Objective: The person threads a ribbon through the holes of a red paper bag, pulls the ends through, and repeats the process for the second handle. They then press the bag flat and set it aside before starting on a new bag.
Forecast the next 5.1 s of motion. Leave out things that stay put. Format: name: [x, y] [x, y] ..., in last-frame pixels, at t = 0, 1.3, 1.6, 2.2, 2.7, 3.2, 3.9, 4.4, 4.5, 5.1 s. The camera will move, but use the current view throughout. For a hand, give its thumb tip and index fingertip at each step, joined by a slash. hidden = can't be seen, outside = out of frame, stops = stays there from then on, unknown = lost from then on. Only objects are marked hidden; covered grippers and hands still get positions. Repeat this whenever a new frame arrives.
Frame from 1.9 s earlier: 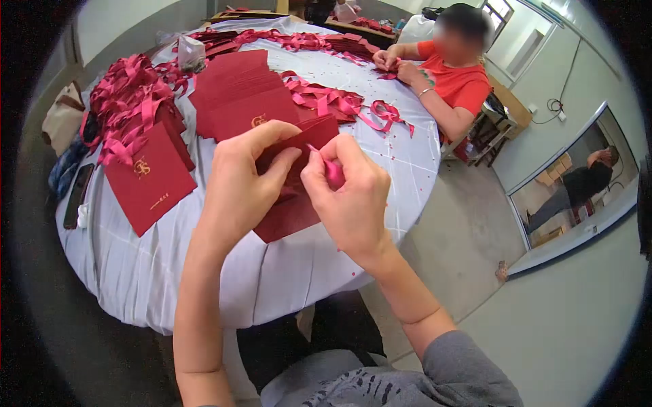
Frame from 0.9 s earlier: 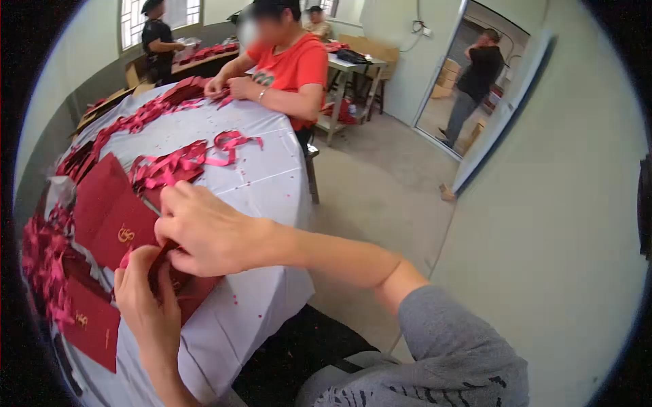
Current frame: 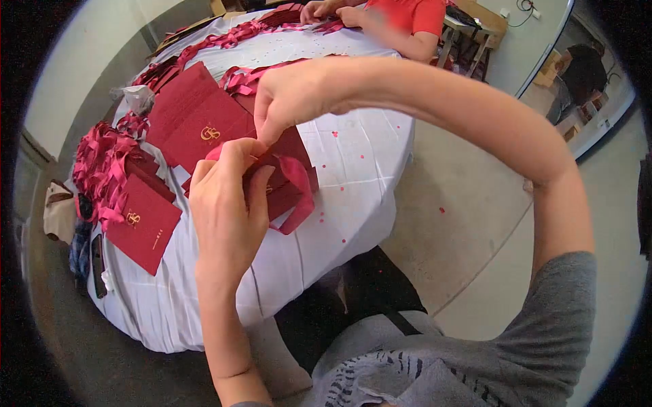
red paper bag with gold logo: [280, 178] [277, 172] [279, 173] [242, 195] [258, 207] [266, 217] [273, 224] [314, 225] [308, 247] [268, 230]
pink satin ribbon: [297, 193] [272, 101] [264, 111] [244, 199] [244, 178] [242, 185] [245, 189] [246, 74] [217, 85] [209, 128]
left hand: [261, 167]/[256, 149] [266, 163]/[256, 155] [263, 162]/[256, 156] [178, 170]/[179, 179] [185, 152]/[183, 160] [184, 166]/[184, 182] [202, 174]/[207, 182] [338, 248]/[263, 174] [317, 247]/[262, 191] [232, 220]/[225, 193]
right hand: [265, 144]/[269, 143] [261, 130]/[258, 133] [262, 131]/[254, 131] [245, 135]/[243, 130] [255, 129]/[257, 124] [268, 131]/[264, 142] [261, 143]/[259, 147] [220, 118]/[243, 120] [174, 169]/[203, 148] [260, 182]/[255, 170]

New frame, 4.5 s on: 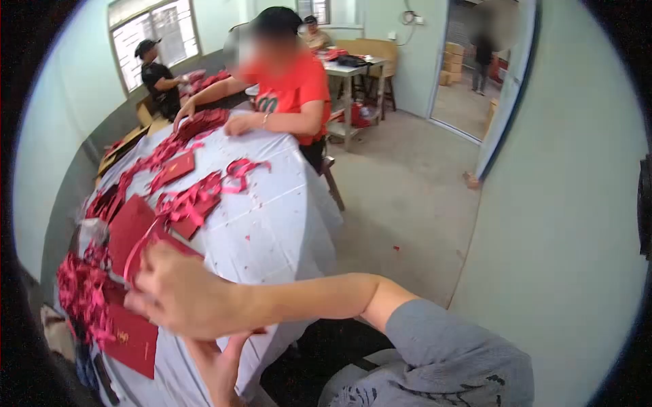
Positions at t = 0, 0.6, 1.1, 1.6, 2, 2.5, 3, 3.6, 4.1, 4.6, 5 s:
red paper bag with gold logo: [229, 332] [215, 326] [193, 292] [191, 297] [192, 298] [201, 296] [193, 290] [203, 291] [200, 291] [191, 298] [193, 303]
pink satin ribbon: [141, 249] [149, 270] [154, 284] [154, 288] [154, 291] [153, 292] hidden hidden hidden hidden hidden
pink satin ribbon: hidden hidden hidden hidden hidden [185, 205] [194, 211] [187, 211] [170, 251] [177, 279] [187, 287]
left hand: [241, 330]/[195, 302] [187, 325]/[178, 307] [162, 317]/[143, 306] [170, 295]/[170, 286] [171, 299]/[170, 291] [169, 306]/[166, 303] [159, 293]/[156, 292] [166, 295]/[164, 294] [167, 298]/[168, 296] [160, 301]/[164, 297] [162, 301]/[168, 297]
right hand: [136, 303]/[148, 287] [198, 294]/[193, 286] [191, 267]/[184, 259] [194, 275]/[184, 270] [189, 278]/[188, 270] [186, 258]/[175, 255] [199, 233]/[202, 218] [198, 217]/[193, 216] [173, 226]/[165, 227] [172, 284]/[170, 280] [177, 291]/[181, 287]

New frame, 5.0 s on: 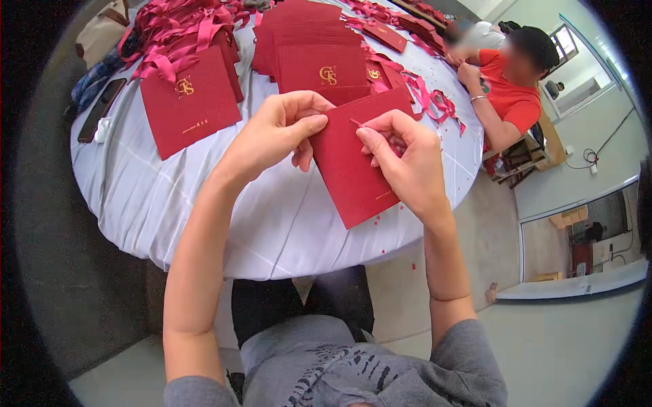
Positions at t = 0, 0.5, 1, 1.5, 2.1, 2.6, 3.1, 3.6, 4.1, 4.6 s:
red paper bag with gold logo: [361, 161] [363, 161] [379, 128] [366, 159] [395, 159] [397, 163] [396, 157] [379, 157] [416, 158] [417, 158]
pink satin ribbon: hidden hidden [328, 98] [338, 103] [355, 108] [354, 112] [346, 120] [348, 106] [390, 105] [439, 116]
pink satin ribbon: [383, 144] [385, 152] [391, 160] [403, 186] [400, 212] [416, 194] [356, 102] [390, 160] [424, 186] [448, 195]
left hand: [328, 117]/[334, 119] [334, 121]/[337, 123] [347, 135]/[357, 117] [348, 145]/[368, 132] [363, 154]/[371, 133] [367, 154]/[374, 139] [366, 160]/[384, 144] [360, 148]/[378, 129] [389, 135]/[395, 128] [412, 140]/[414, 129]
right hand: [364, 132]/[368, 134] [357, 138]/[370, 141] [368, 139]/[377, 147] [393, 139]/[417, 119] [376, 135]/[371, 138] [380, 86]/[375, 89] [340, 25]/[336, 34] [396, 160]/[403, 155] [426, 219]/[422, 212] [462, 220]/[461, 212]

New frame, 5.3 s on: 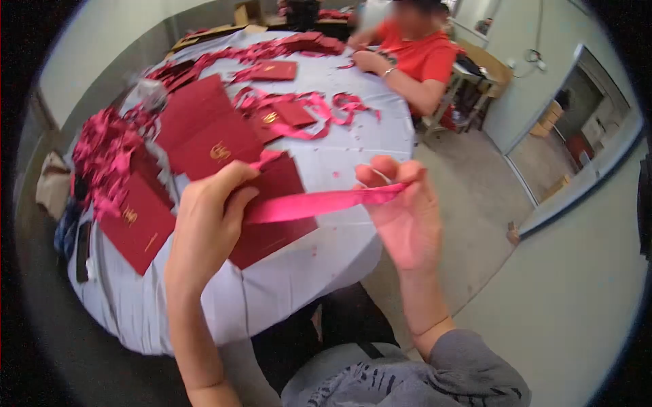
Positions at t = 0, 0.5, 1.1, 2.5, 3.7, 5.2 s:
red paper bag with gold logo: [267, 216] [237, 221] [245, 229] [281, 216] [287, 212] [294, 199]
pink satin ribbon: [267, 159] hidden hidden [278, 156] [287, 155] hidden
pink satin ribbon: [316, 203] [228, 220] [236, 222] [286, 234] hidden [276, 148]
left hand: [249, 190]/[249, 176] [220, 187]/[224, 172] [231, 192]/[236, 178] [269, 195]/[274, 174] [277, 191]/[277, 178] [303, 207]/[279, 180]
right hand: [416, 179]/[400, 164] [258, 192]/[263, 193] [254, 197]/[265, 196] [286, 192]/[295, 186] [296, 190]/[297, 166] [275, 107]/[279, 118]

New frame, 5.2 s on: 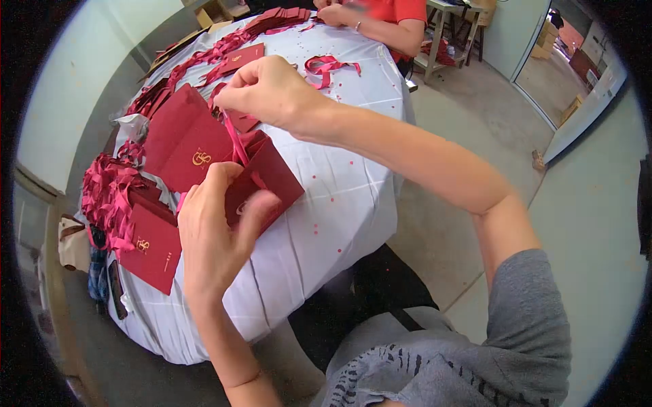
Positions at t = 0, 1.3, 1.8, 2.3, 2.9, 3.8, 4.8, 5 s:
pink satin ribbon: [235, 140] [232, 134] [236, 153] [236, 148] [257, 127] [223, 123] [239, 125] [240, 129]
left hand: [272, 194]/[239, 175] [244, 182]/[238, 184] [248, 186]/[242, 186] [253, 188]/[245, 196] [255, 198]/[246, 198] [252, 189]/[241, 181] [244, 181]/[240, 173] [242, 176]/[236, 172]
right hand: [219, 103]/[229, 111] [243, 105]/[249, 127] [227, 148]/[226, 139] [221, 116]/[226, 112] [267, 136]/[285, 151] [228, 144]/[216, 97] [230, 98]/[229, 118] [249, 158]/[240, 142]

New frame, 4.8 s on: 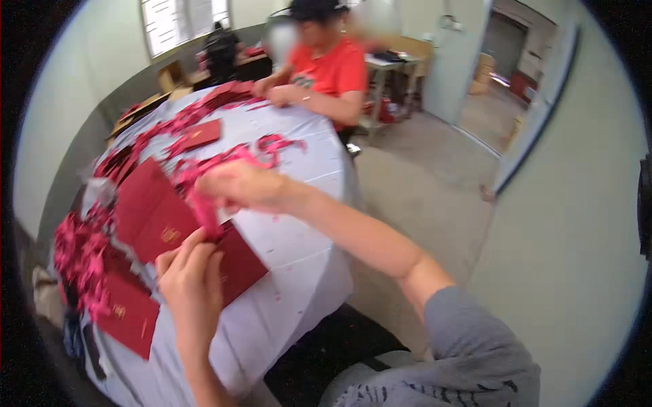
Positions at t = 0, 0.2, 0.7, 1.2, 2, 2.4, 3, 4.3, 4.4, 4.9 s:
red paper bag with gold logo: [226, 265] [232, 268] [221, 283] [244, 290] [249, 294] [260, 294] [264, 298] [254, 292] [254, 292] [185, 318]
pink satin ribbon: [206, 209] [207, 212] [209, 251] [225, 265] [226, 278] [220, 280] [224, 281] [227, 267] [233, 263] [165, 292]
left hand: [213, 256]/[210, 250] [211, 252]/[206, 249] [178, 273]/[174, 244] [205, 282]/[210, 271] [219, 280]/[214, 268] [231, 285]/[227, 271] [235, 283]/[233, 269] [217, 280]/[222, 267] [217, 280]/[221, 267] [157, 316]/[148, 292]
right hand: [198, 186]/[197, 202] [216, 237]/[207, 223] [216, 197]/[219, 205] [227, 212]/[235, 221] [205, 267]/[204, 261] [190, 274]/[191, 267] [201, 281]/[211, 281] [228, 207]/[261, 222] [230, 228]/[254, 244] [164, 243]/[159, 241]

